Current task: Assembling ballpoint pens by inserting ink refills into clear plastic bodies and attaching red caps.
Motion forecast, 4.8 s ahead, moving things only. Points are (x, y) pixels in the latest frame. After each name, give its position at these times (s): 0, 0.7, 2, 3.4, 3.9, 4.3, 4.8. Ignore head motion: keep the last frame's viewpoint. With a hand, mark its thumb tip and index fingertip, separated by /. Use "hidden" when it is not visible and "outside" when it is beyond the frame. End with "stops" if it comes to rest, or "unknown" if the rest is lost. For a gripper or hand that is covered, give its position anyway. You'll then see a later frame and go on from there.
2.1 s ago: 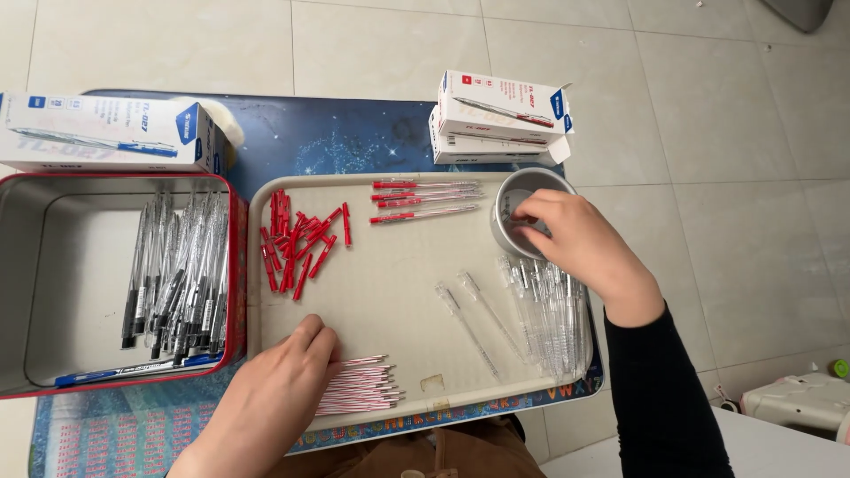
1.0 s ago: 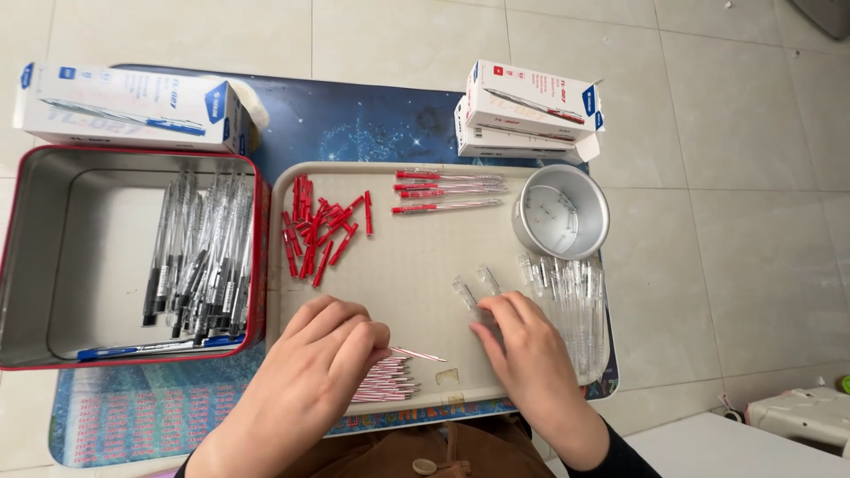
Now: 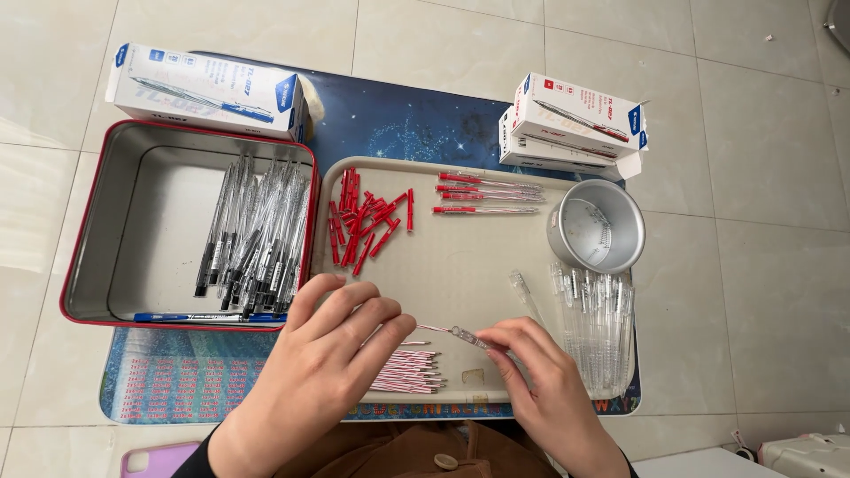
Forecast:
clear plastic pen barrel: (475, 340) (515, 362) (478, 374) (472, 353) (463, 353) (456, 352) (452, 351)
red ink refill: (428, 328) (510, 359) (467, 365) (467, 352) (463, 352) (456, 351) (452, 350)
red pen cap: hidden hidden (409, 288) (381, 323) (421, 342) stops
left hand: (387, 326)/(404, 319) (369, 285)/(357, 279) (409, 306)/(419, 317) (361, 317)/(370, 342) (406, 339)/(410, 347) (420, 344)/(428, 332) (417, 338)/(430, 335)
right hand: (491, 353)/(475, 336) (511, 366)/(494, 358) (476, 373)/(455, 367) (484, 362)/(464, 352) (477, 361)/(455, 348) (470, 360)/(448, 347) (468, 359)/(448, 344)

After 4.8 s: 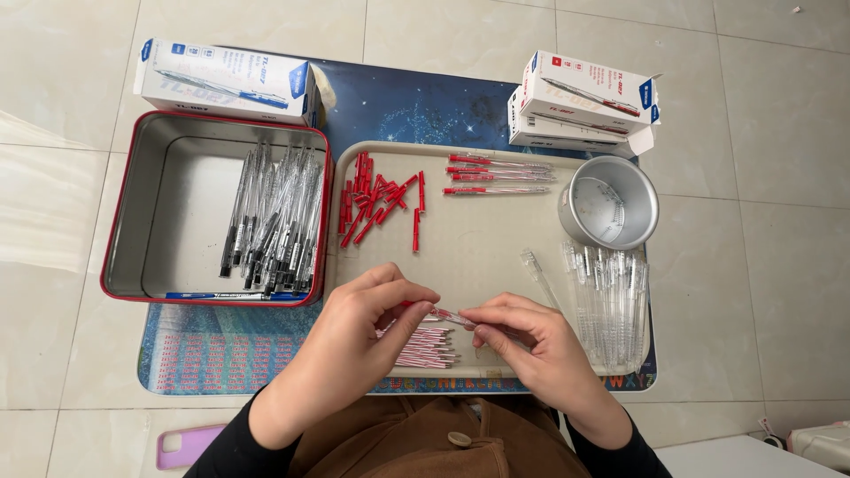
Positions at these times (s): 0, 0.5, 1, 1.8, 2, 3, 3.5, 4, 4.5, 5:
clear plastic pen barrel: (461, 320) (463, 326) (464, 331) (509, 180) (492, 171) (505, 180) (505, 180) (505, 180) hidden hidden
red ink refill: (461, 320) (463, 326) (465, 330) (509, 180) (491, 170) hidden hidden hidden hidden hidden
red ink refill: hidden hidden hidden (410, 321) (410, 321) (410, 321) (415, 310) (413, 313) (500, 356) (494, 341)
red pen cap: (433, 311) (440, 316) (456, 329) (469, 177) (463, 171) (469, 174) (469, 174) (469, 174) hidden hidden
small metal spring: hidden hidden hidden hidden hidden hidden hidden hidden (596, 307) (543, 306)
left hand: (426, 307)/(439, 305) (423, 300)/(422, 308) (444, 318)/(461, 308) (389, 301)/(397, 289) (399, 307)/(399, 293) (396, 317)/(384, 321) (378, 317)/(383, 319) (370, 319)/(384, 320) (472, 370)/(491, 369) (486, 360)/(491, 359)
right hand: (477, 330)/(457, 317) (477, 335)/(455, 323) (477, 340)/(458, 329) (525, 187)/(517, 178) (505, 165)/(499, 169) (608, 210)/(604, 203) (593, 196)/(586, 198) (587, 200)/(591, 203) (571, 312)/(574, 319) (532, 311)/(528, 315)

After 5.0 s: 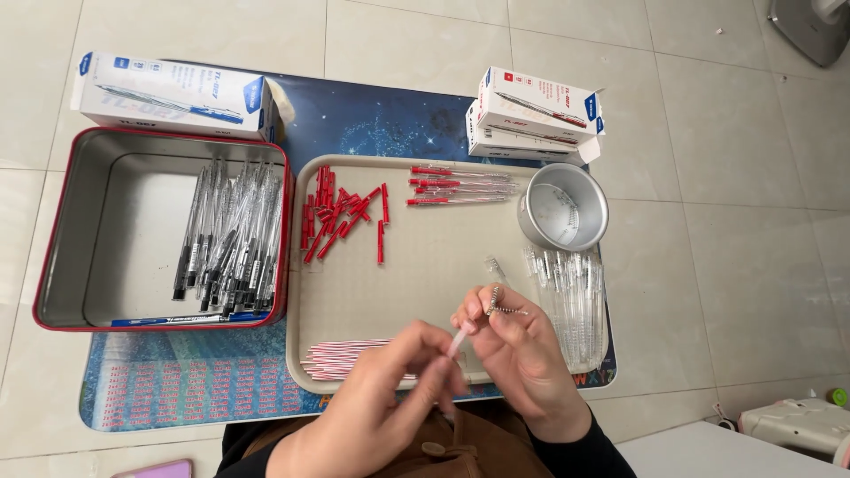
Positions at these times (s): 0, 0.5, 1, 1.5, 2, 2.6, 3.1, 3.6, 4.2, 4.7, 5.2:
clear plastic pen barrel: (497, 271) (497, 271) (497, 271) (497, 271) (497, 271) (497, 271) (497, 271) (474, 296) (456, 321) (454, 320) (446, 338)
red ink refill: (454, 345) (472, 337) (410, 319) (398, 340) (462, 373) (472, 378) (463, 377) (423, 359) (410, 346) (411, 341) (442, 362)
small metal spring: (502, 308) (473, 312) (443, 315) (446, 331) (466, 325) (487, 319) (473, 348) (443, 334) (429, 324) (427, 320) hidden
left hand: (449, 365)/(454, 364) (461, 338)/(470, 330) (445, 326)/(440, 330) (445, 342)/(451, 338) (441, 367)/(449, 383) (454, 376)/(462, 392) (446, 370)/(459, 376) (405, 345)/(415, 329) (395, 331)/(400, 319) (391, 326)/(396, 315) (433, 360)/(447, 320)
right hand: (492, 314)/(489, 318) (467, 332)/(460, 330) (490, 309)/(477, 326) (511, 285)/(497, 289) (482, 338)/(478, 308) (489, 331)/(477, 310) (493, 337)/(489, 315) (480, 307)/(478, 298) (468, 333)/(463, 320) (470, 333)/(463, 321) (450, 343)/(446, 339)

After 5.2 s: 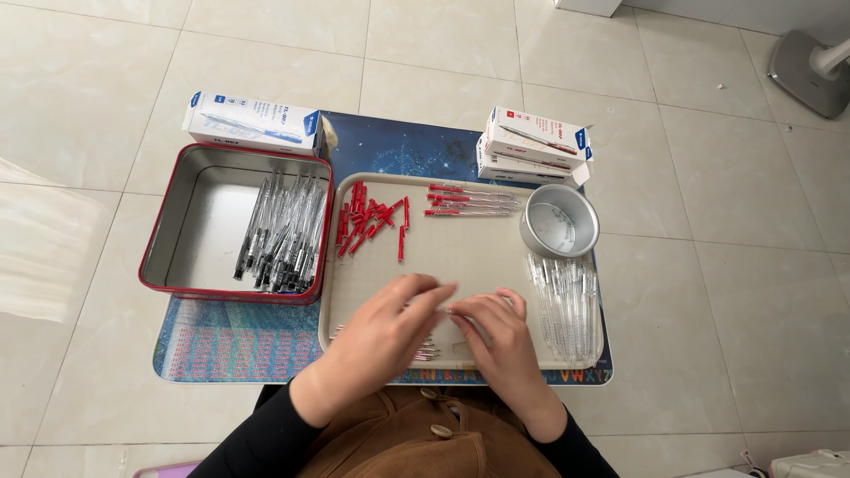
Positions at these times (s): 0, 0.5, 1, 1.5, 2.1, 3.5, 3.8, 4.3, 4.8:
clear plastic pen barrel: (452, 312) (469, 305) (465, 306) (462, 307) (454, 309) (455, 315) (451, 317) (445, 318) (457, 269)
red ink refill: (446, 312) (466, 305) (465, 306) (462, 307) (454, 309) (454, 315) (451, 317) (445, 318) (457, 269)
red pen cap: (401, 244) (397, 257) (394, 268) (428, 299) (428, 304) (441, 311) (435, 313) (433, 313) hidden
left hand: (440, 317)/(451, 286) (410, 274)/(399, 256) (375, 289)/(375, 284) (407, 295)/(414, 291) (401, 303)/(413, 298) (428, 304)/(443, 303) (417, 297)/(439, 303) (423, 301)/(437, 302) (449, 269)/(442, 272)
right hand: (455, 318)/(452, 315) (474, 314)/(469, 302) (467, 316)/(462, 305) (463, 316)/(458, 305) (457, 319)/(450, 306) (464, 326)/(457, 315) (457, 330)/(462, 308) (458, 329)/(450, 321) (480, 302)/(499, 273)

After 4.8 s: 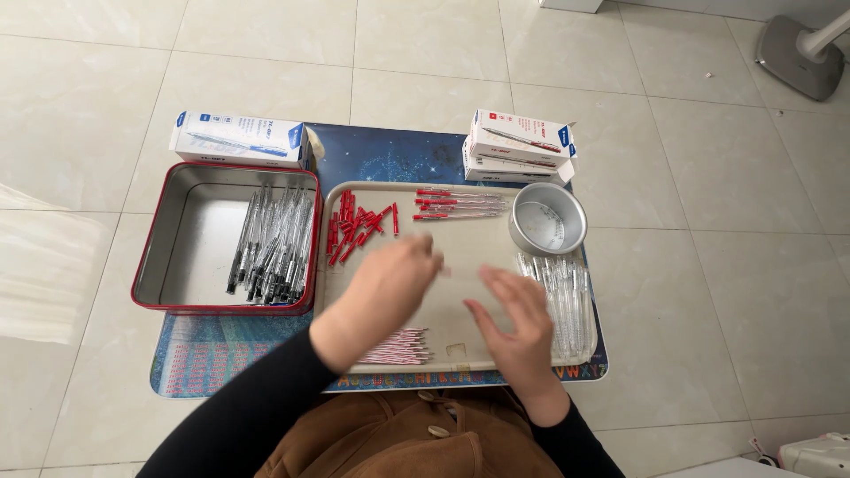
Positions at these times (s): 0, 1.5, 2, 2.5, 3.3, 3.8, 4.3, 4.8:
clear plastic pen barrel: hidden (546, 307) (488, 292) (460, 297) (445, 313) (474, 301) (467, 297) (449, 308)
red ink refill: hidden (399, 331) (409, 302) (405, 288) (435, 309) (473, 301) (467, 298) (449, 309)
red pen cap: (396, 219) (396, 219) (396, 219) (396, 219) (396, 219) (401, 231) (406, 242) (422, 287)
left hand: (436, 271)/(429, 275) (376, 331)/(371, 331) (383, 309)/(382, 312) (379, 286)/(382, 290) (413, 309)/(420, 305) (405, 235)/(389, 232) (389, 256)/(389, 254) (402, 278)/(410, 282)
right hand: (466, 302)/(482, 273) (545, 294)/(553, 291) (497, 301)/(500, 302) (473, 309)/(470, 308) (452, 323)/(449, 314) (480, 318)/(467, 310) (480, 315)/(467, 304) (460, 322)/(445, 314)

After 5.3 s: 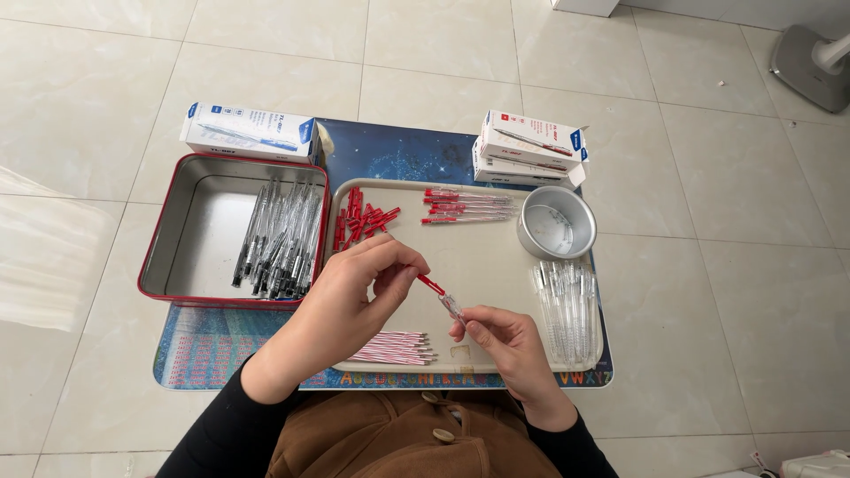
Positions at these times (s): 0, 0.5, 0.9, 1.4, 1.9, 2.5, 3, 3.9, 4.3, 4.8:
clear plastic pen barrel: (456, 312) (456, 313) (452, 316) (458, 322) (457, 319) (450, 315) (459, 319) (461, 199) hidden hidden
red ink refill: (456, 313) (456, 315) (452, 316) (458, 322) (457, 319) (450, 315) (459, 319) (460, 199) hidden hidden
red pen cap: (432, 284) (432, 288) (439, 301) (447, 305) (449, 313) (442, 307) (440, 257) (437, 195) hidden hidden
left hand: (412, 272)/(422, 278) (413, 274)/(422, 283) (426, 287)/(436, 279) (440, 291)/(438, 294) (449, 321)/(445, 307) (432, 300)/(440, 305) (423, 318)/(423, 329) (400, 218)/(409, 204) (354, 254)/(364, 247) (375, 280)/(383, 283)
right hand: (468, 325)/(454, 316) (467, 326)/(454, 316) (461, 326)/(448, 316) (459, 323)/(446, 312) (460, 328)/(453, 322) (456, 336)/(446, 312) (455, 331)/(456, 311) (577, 219)/(578, 215) (557, 223)/(563, 221) (553, 223)/(561, 223)

